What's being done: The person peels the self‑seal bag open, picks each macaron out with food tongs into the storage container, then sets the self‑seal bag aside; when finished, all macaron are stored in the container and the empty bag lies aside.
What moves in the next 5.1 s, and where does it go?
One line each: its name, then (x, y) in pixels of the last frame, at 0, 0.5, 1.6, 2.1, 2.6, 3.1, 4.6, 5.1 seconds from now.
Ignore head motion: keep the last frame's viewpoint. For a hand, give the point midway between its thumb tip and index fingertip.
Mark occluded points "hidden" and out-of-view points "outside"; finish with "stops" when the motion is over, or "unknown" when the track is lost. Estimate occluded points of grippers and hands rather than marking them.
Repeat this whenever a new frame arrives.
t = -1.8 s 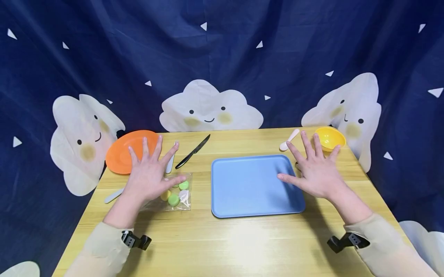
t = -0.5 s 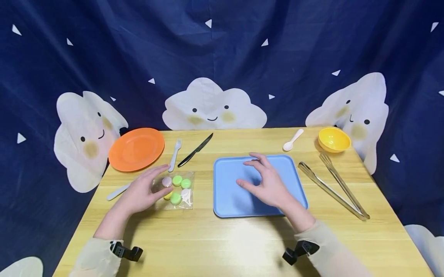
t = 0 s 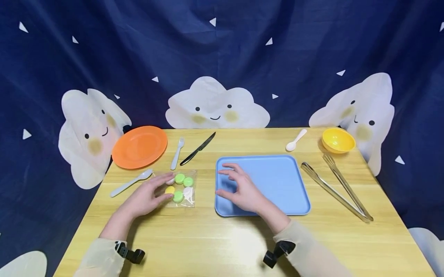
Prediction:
right hand: (215, 183) (192, 197) (181, 204) (191, 194) (191, 194) (193, 194) (195, 187) (193, 182)

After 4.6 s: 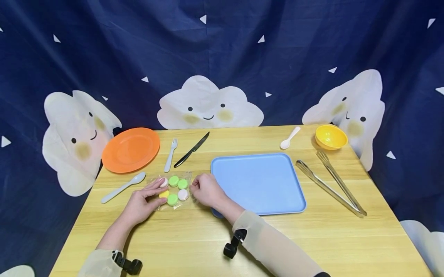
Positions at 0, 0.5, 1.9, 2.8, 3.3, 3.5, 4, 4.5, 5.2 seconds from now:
left hand: (165, 195) (165, 195) (164, 194) (156, 198) (151, 194) stops
right hand: (190, 190) (188, 184) (196, 178) (191, 194) (190, 193) (189, 193) (188, 192) (182, 188) (181, 186)

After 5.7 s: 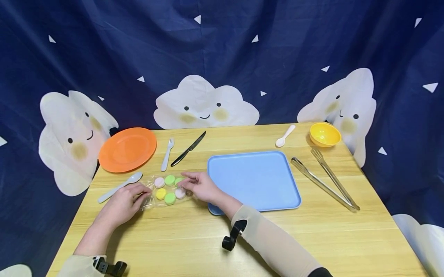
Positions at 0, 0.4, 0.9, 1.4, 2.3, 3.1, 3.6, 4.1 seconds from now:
metal food tongs: (330, 184) (330, 184) (330, 184) (330, 184) (330, 184) (330, 184) (325, 178) (311, 170)
right hand: (179, 180) (178, 183) (185, 182) (213, 174) (282, 164) (331, 176) (325, 182) (313, 176)

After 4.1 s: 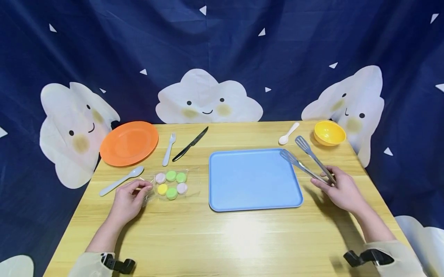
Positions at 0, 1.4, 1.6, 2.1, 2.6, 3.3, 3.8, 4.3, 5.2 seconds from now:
metal food tongs: (317, 170) (242, 176) (235, 179) (220, 183) (210, 185) (209, 185) (224, 181) (248, 172) (259, 167)
pink macaron: (182, 188) (182, 188) (182, 188) (182, 188) (182, 188) (183, 186) (196, 181) (218, 168) (232, 161)
right hand: (317, 175) (245, 179) (238, 181) (223, 185) (215, 187) (216, 189) (229, 184) (252, 174) (261, 171)

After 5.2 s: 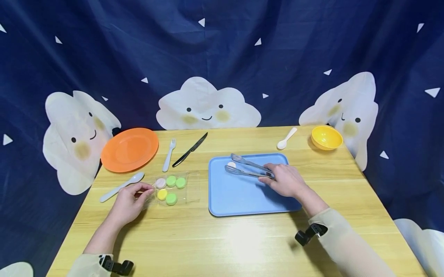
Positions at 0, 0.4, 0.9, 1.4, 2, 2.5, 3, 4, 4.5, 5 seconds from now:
metal food tongs: (257, 170) (248, 173) (228, 184) (215, 184) (205, 182) (207, 183) (224, 181) (273, 170) (277, 172) (267, 172)
green macaron: (180, 182) (180, 182) (180, 182) (180, 182) (180, 182) (181, 181) (199, 180) (246, 161) (251, 163) (250, 164)
right hand: (260, 174) (252, 178) (232, 187) (218, 189) (211, 188) (213, 189) (231, 188) (276, 174) (281, 177) (272, 179)

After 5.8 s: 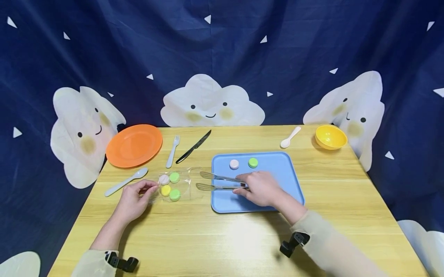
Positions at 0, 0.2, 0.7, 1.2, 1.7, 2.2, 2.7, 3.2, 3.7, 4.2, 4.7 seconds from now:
metal food tongs: (229, 184) (222, 184) (217, 184) (226, 179) (211, 183) (204, 188) (211, 184) (201, 184) (197, 181) (205, 183) (218, 183)
green macaron: (174, 177) (174, 177) (174, 177) (174, 177) (174, 177) (174, 177) (174, 177) (174, 177) (174, 178) (180, 181) (192, 180)
right hand: (234, 189) (227, 190) (221, 187) (229, 183) (213, 187) (210, 190) (215, 190) (206, 189) (204, 190) (210, 188) (224, 187)

